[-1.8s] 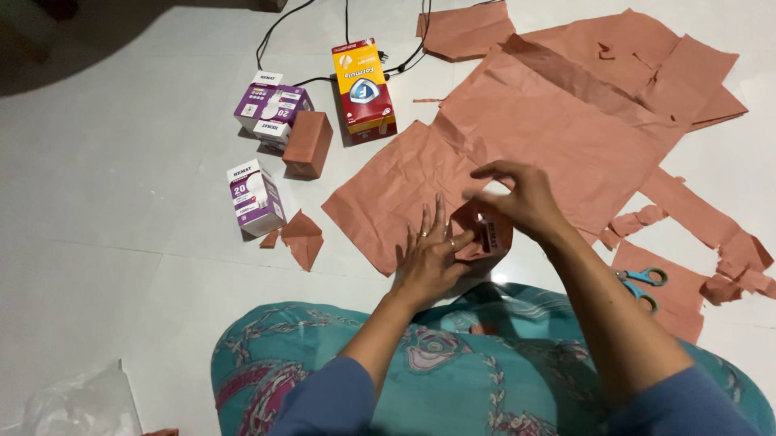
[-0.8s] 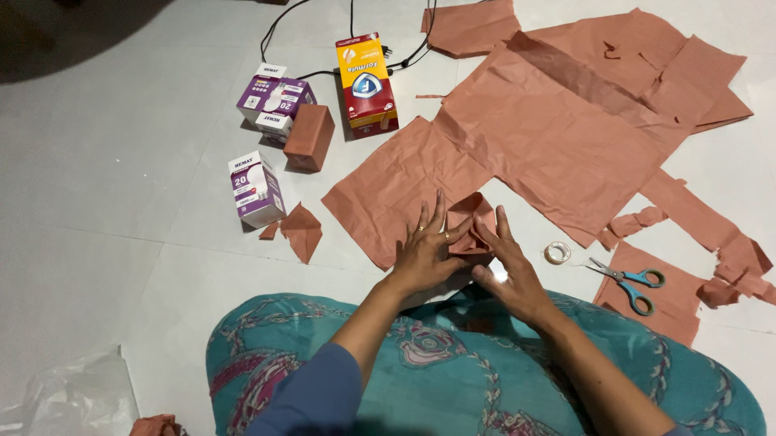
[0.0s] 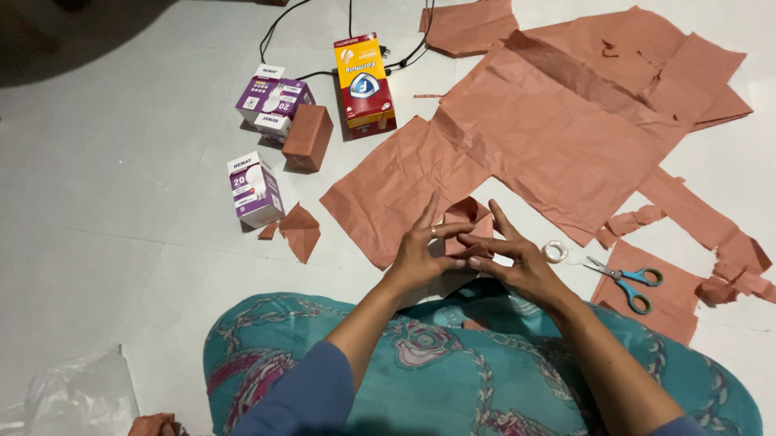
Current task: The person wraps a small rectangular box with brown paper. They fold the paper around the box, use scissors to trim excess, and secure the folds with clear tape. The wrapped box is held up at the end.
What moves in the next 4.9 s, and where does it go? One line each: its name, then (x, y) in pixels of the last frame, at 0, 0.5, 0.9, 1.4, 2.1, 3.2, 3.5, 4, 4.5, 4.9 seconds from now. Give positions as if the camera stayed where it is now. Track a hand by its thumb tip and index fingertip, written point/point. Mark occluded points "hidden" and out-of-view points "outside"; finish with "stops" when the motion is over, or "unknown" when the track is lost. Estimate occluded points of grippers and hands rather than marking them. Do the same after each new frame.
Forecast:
left hand: (463, 265)/(468, 223) (454, 222)/(450, 204) (472, 199)/(477, 193) (441, 171)/(444, 166) (448, 168)/(450, 177) (477, 216)/(480, 211) (476, 214)/(478, 208) (480, 216)/(478, 204) (469, 207)/(467, 203) (475, 205)/(470, 210)
right hand: (473, 266)/(464, 242) (475, 269)/(462, 246) (475, 268)/(462, 245) (476, 268)/(463, 244) (477, 266)/(464, 252) (468, 261)/(462, 246) (470, 254)/(463, 246) (504, 207)/(488, 206) (489, 216)/(477, 221) (476, 223)/(476, 232)

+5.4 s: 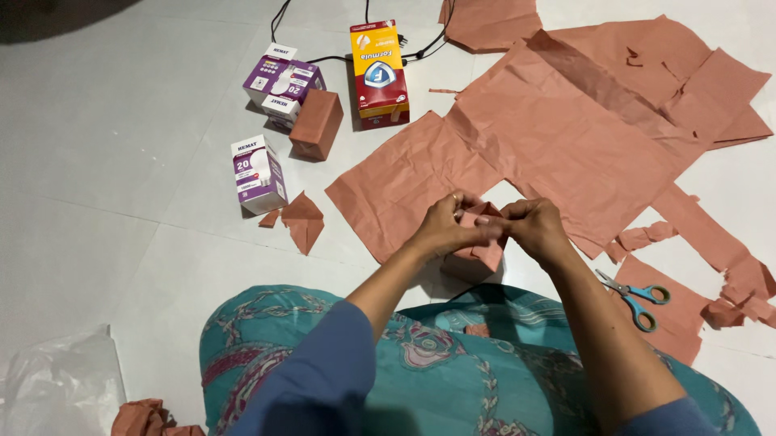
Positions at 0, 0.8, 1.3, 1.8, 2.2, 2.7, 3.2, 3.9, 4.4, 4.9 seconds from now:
left hand: (492, 234)/(477, 208) (492, 229)/(479, 217) (487, 235)/(490, 216) (487, 233)/(484, 213) (477, 232)/(477, 218) (468, 216)/(473, 216) (481, 226)/(487, 225) (481, 226)/(484, 230) (478, 244)/(487, 233) (488, 235)/(491, 189)
right hand: (485, 222)/(494, 232) (478, 254)/(485, 231) (476, 262)/(477, 255) (496, 228)/(492, 221) (490, 236)/(485, 222) (488, 242)/(482, 233) (482, 269)/(481, 251) (483, 244)/(487, 244) (488, 236)/(497, 240) (493, 224)/(511, 216)

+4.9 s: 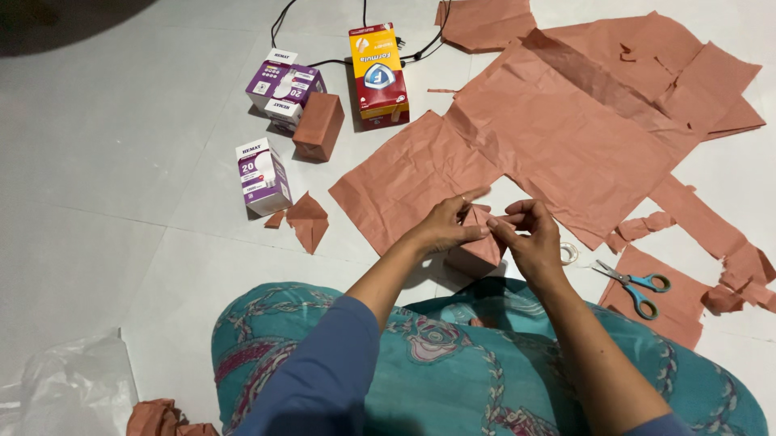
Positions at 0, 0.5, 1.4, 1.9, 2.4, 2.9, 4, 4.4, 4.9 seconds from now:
small box partly wrapped in brown paper: (474, 246) (480, 244) (485, 243) (487, 242) (470, 216) (470, 217) (471, 223) stops
roll of clear tape: (567, 253) (567, 253) (567, 253) (567, 253) (567, 253) (567, 253) (516, 265) (513, 264) (523, 273)
left hand: (488, 231)/(490, 186) (476, 225)/(482, 219) (488, 236)/(500, 233) (483, 220)/(494, 212) (498, 230)/(500, 230) (504, 248)/(506, 233) (509, 250)/(507, 248) (507, 257)/(501, 253) (515, 259)/(506, 250)
right hand: (493, 220)/(510, 212) (551, 222)/(545, 223) (592, 268)/(589, 251) (593, 265)/(591, 255) (565, 263)/(565, 267) (546, 262)/(530, 260) (537, 262)/(518, 254) (538, 263)/(519, 253) (538, 257)/(516, 249)

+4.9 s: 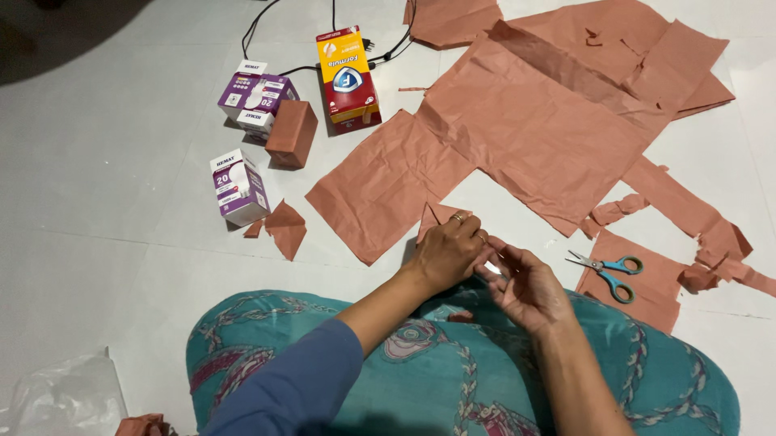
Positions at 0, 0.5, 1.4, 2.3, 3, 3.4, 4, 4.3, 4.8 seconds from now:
roll of clear tape: (495, 265) (485, 263) (483, 254) (517, 244) (513, 237) (507, 239) stops
blue-handled scissors: (606, 269) (606, 269) (606, 269) (606, 269) (606, 269) (606, 269) (602, 266) (596, 259) (625, 263)
left hand: (487, 252)/(477, 244) (470, 250)/(472, 246) (473, 251)/(469, 248) (469, 260)/(463, 251) (472, 247)/(465, 252) stops
right hand: (512, 248)/(490, 242) (506, 246)/(483, 241) (477, 263)/(486, 265) (517, 247)/(524, 233) (510, 245)/(512, 234) (507, 250)/(510, 238) (617, 268)/(623, 252) (602, 260)/(607, 249) (610, 256)/(616, 246)

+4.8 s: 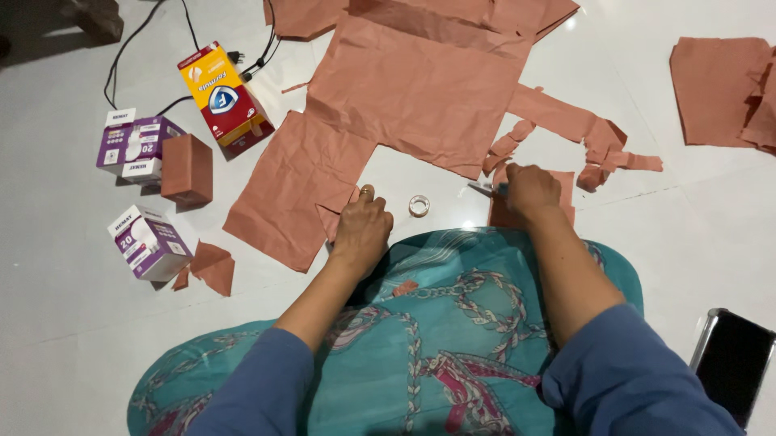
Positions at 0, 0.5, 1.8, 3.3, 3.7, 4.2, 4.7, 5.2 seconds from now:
roll of clear tape: (418, 206) (418, 206) (418, 206) (418, 206) (409, 218) (408, 220) (407, 230) (406, 241)
blue-handled scissors: (495, 191) (423, 209) (410, 208) (409, 182) stops
right hand: (510, 188)/(512, 178) (431, 202)/(428, 201) (419, 203)/(422, 202) (410, 221)/(402, 203) (411, 220)/(415, 215) (411, 222)/(414, 213) (405, 257)/(400, 251) (397, 294)/(416, 268)

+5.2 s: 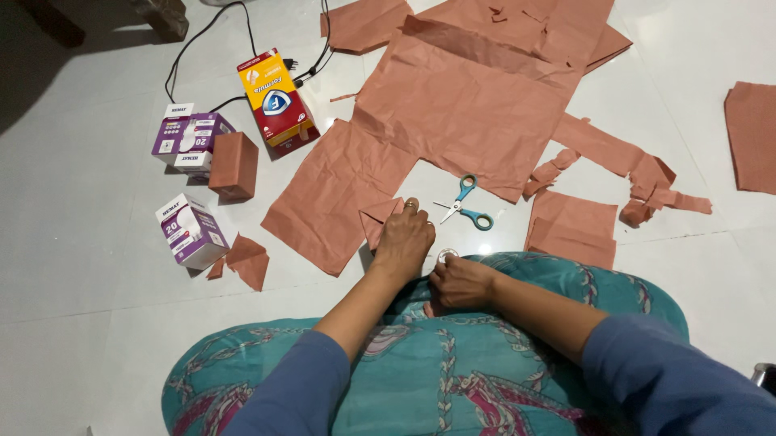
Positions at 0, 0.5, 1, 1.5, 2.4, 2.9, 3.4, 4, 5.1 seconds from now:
small box partly wrapped in brown paper: (376, 223) (377, 224) (379, 225) (379, 224) (377, 224) (378, 225) (383, 224) (392, 230) (383, 229)
roll of clear tape: (447, 258) (454, 257) (461, 256) (467, 254) (467, 254) (467, 254) (467, 254) (467, 254) hidden
left hand: (417, 239)/(418, 236) (419, 238)/(418, 239) (416, 244)/(418, 240) (421, 236)/(419, 237) (424, 232)/(424, 230) (442, 237)/(430, 229) (421, 246)/(419, 239) (387, 225)/(389, 218) (383, 219)/(374, 217)
right hand: (432, 310)/(453, 286) (460, 294)/(461, 280) (460, 269)/(467, 250) (493, 214)/(494, 215) (450, 231)/(453, 233) (468, 202)/(471, 203) (411, 197)/(400, 198) (407, 199)/(403, 196) (390, 232)/(384, 220)

